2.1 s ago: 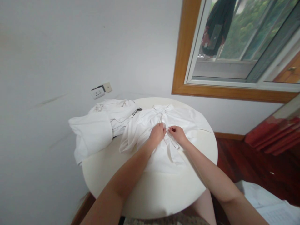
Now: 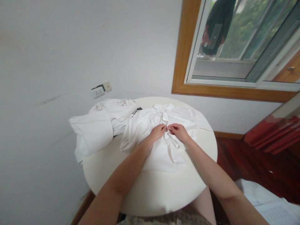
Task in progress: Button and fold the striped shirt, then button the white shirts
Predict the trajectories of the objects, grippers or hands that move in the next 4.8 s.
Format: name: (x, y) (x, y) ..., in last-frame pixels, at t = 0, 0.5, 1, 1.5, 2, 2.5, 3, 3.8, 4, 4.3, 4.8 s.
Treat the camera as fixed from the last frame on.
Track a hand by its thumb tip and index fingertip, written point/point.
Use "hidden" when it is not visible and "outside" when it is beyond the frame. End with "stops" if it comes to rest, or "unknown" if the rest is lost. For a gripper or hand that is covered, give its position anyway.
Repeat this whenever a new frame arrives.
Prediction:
left hand: (165, 127)/(167, 131) (165, 126)/(166, 130) (166, 129)/(167, 131) (167, 129)/(168, 129) (163, 120)/(165, 121) (162, 121)/(161, 117) (167, 136)/(165, 132) (167, 135)/(167, 136) (168, 134)/(167, 136) (166, 131)/(165, 133) (168, 131)/(168, 134)
right hand: (169, 128)/(168, 129) (169, 130)/(166, 128) (170, 131)/(168, 128) (170, 127)/(170, 130) (174, 122)/(173, 127) (174, 127)/(173, 127) (174, 127)/(174, 127) (174, 124)/(174, 126) (170, 128)/(170, 130) (170, 133)/(169, 132) (171, 130)/(171, 128)

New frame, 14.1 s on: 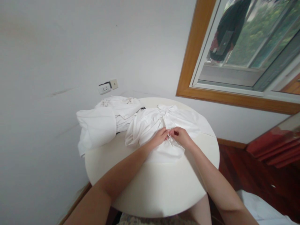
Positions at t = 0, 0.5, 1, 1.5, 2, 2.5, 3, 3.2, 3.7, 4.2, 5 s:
left hand: (170, 131)/(168, 135) (169, 131)/(167, 135) (170, 130)/(168, 132) (171, 132)/(166, 127) (170, 131)/(166, 127) (169, 131)/(166, 127) (169, 132)/(166, 127) (170, 133)/(167, 127) (170, 135)/(167, 127) (171, 134)/(167, 127) (172, 132)/(172, 127)
right hand: (171, 134)/(170, 135) (171, 133)/(170, 134) (171, 134)/(171, 132) (171, 134)/(172, 133) (171, 134)/(172, 132) (171, 134)/(171, 132) (172, 132)/(172, 132) (172, 132)/(173, 132) (171, 133)/(173, 135) (172, 131)/(174, 135) (191, 117)/(189, 115)

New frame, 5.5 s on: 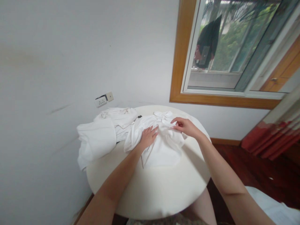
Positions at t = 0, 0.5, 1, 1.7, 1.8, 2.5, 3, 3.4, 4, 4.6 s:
white collared button-up shirt: (163, 137) (164, 138) (163, 136) (168, 126) (169, 131) (170, 155) (171, 155) (175, 158) (171, 163) (173, 165)
left hand: (158, 133)/(158, 128) (156, 135)/(159, 132) (160, 164)/(158, 157) (150, 111)/(149, 112) (151, 113)/(151, 113) (165, 164)/(161, 156) (167, 176)/(164, 167) (172, 179)/(164, 180) (162, 137)/(163, 132) (150, 146)/(148, 142)
right hand: (173, 127)/(173, 125) (188, 154)/(181, 149) (186, 138)/(185, 139) (192, 100)/(192, 99) (191, 105)/(190, 104) (179, 142)/(175, 138) (182, 148)/(177, 143) (193, 142)/(190, 144) (177, 135)/(177, 130) (184, 149)/(181, 140)

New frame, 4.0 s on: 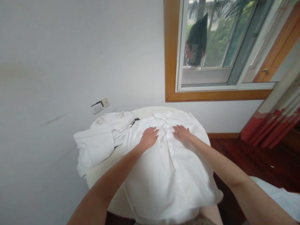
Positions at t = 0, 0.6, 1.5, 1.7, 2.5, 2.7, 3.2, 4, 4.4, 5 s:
left hand: (158, 137)/(159, 132) (148, 147)/(146, 143) (165, 136)/(166, 133) (166, 137)/(167, 132) (166, 137)/(167, 133) (164, 137)/(164, 132) (162, 136)/(161, 134) (164, 136)/(163, 130) (156, 133)/(155, 128) (155, 134)/(151, 129)
right hand: (173, 134)/(174, 129) (181, 146)/(178, 138) (169, 131)/(170, 131) (170, 130)/(170, 131) (169, 130)/(170, 132) (170, 134)/(168, 131) (169, 137)/(168, 134) (169, 130)/(168, 128) (177, 128)/(179, 123) (186, 128)/(187, 124)

